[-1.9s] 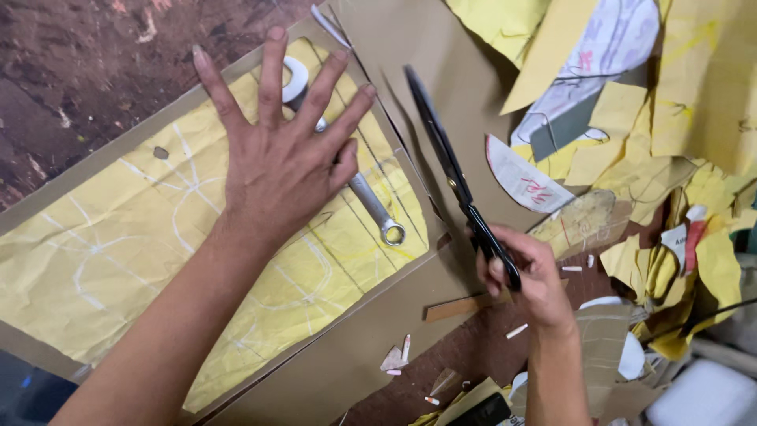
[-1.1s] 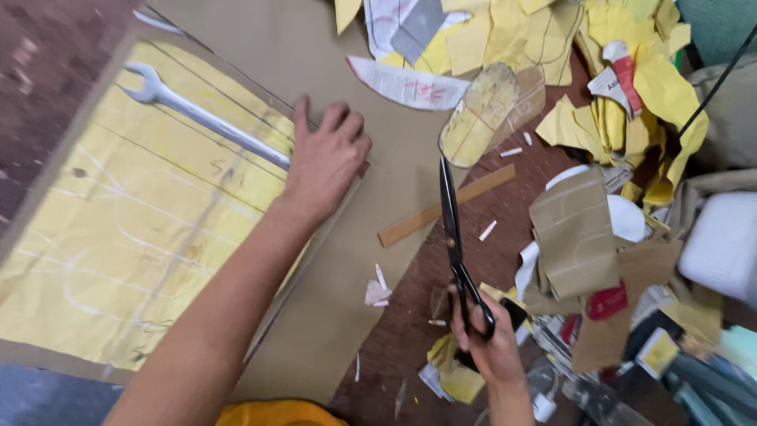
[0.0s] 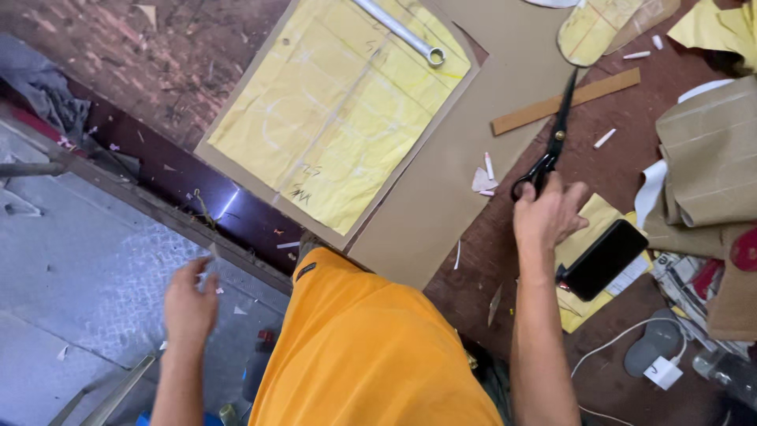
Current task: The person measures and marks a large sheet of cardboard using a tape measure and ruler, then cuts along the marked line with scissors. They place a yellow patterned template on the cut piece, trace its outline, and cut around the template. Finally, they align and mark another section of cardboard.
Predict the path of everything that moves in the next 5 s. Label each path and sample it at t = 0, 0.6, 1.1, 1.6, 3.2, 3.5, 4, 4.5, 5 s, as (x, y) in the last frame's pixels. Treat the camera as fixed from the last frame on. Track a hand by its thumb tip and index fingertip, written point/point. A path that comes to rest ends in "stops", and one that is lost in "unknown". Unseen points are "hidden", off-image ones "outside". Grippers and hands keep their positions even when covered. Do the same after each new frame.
black scissors: (556, 140) (591, 146) stops
silver wrench: (388, 22) (388, 22) (422, 27) outside outside stops
large yellow paper template: (337, 112) (337, 112) (337, 112) (337, 112) outside outside stops
left hand: (215, 276)/(207, 259) (278, 166)/(280, 157) (419, 25)/(430, 23) outside outside outside unknown
right hand: (526, 186)/(546, 175) (437, 207)/(442, 195) (412, 195)/(428, 181) (393, 177)/(441, 181) (407, 159)/(444, 149) (409, 161)/(446, 151) (402, 165)/(438, 153) (402, 167)/(436, 157) (290, 182)/(339, 170)

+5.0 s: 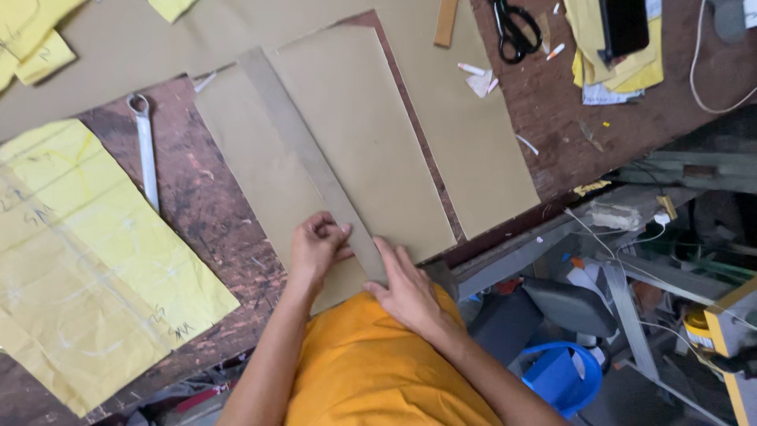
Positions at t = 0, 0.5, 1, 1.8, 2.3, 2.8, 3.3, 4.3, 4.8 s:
long metal ruler: (313, 163) (348, 164) (363, 140) (391, 163) (401, 160) (392, 156) (375, 130) (426, 110) hidden
left hand: (347, 224)/(343, 223) (306, 156)/(273, 122) (315, 140)/(283, 101) (323, 128)/(292, 93) (327, 126)/(295, 89) (323, 133)/(295, 91) (322, 131)/(294, 88) (343, 138)/(324, 97) (429, 173)/(419, 118)
right hand: (369, 283)/(380, 235) (373, 285)/(383, 241) (372, 283)/(386, 244) (385, 280)/(400, 263) (381, 281)/(399, 261) (377, 281)/(397, 259) (378, 280)/(396, 262) (386, 281)/(404, 258) (380, 112)/(386, 96)

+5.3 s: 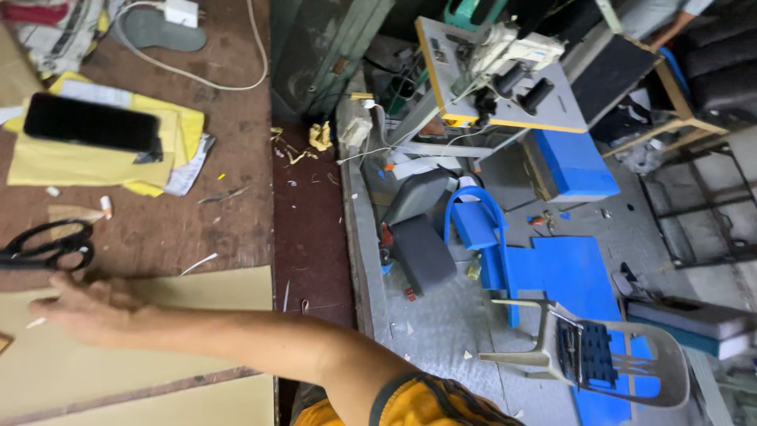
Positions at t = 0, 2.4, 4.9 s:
white chalk stick: (36, 322) outside outside
right hand: (58, 317)/(43, 313) outside outside

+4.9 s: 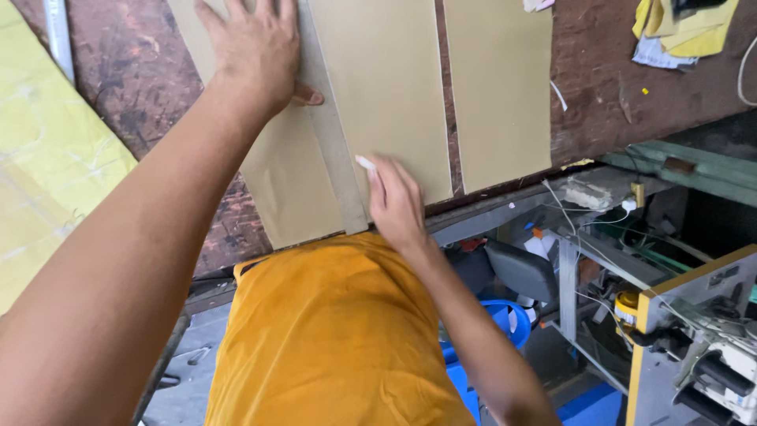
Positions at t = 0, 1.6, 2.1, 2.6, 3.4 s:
long metal ruler: (322, 106) (325, 76) (336, 102) (324, 119) (314, 62)
white chalk stick: (365, 163) outside (375, 202) (428, 234) hidden
left hand: (319, 113)/outside (324, 123)/outside (328, 122)/outside (325, 123)/outside (314, 167)/(275, 99)
right hand: (374, 172)/(367, 158) outside (388, 213)/(376, 205) (434, 223)/(428, 229) (358, 191)/(374, 175)

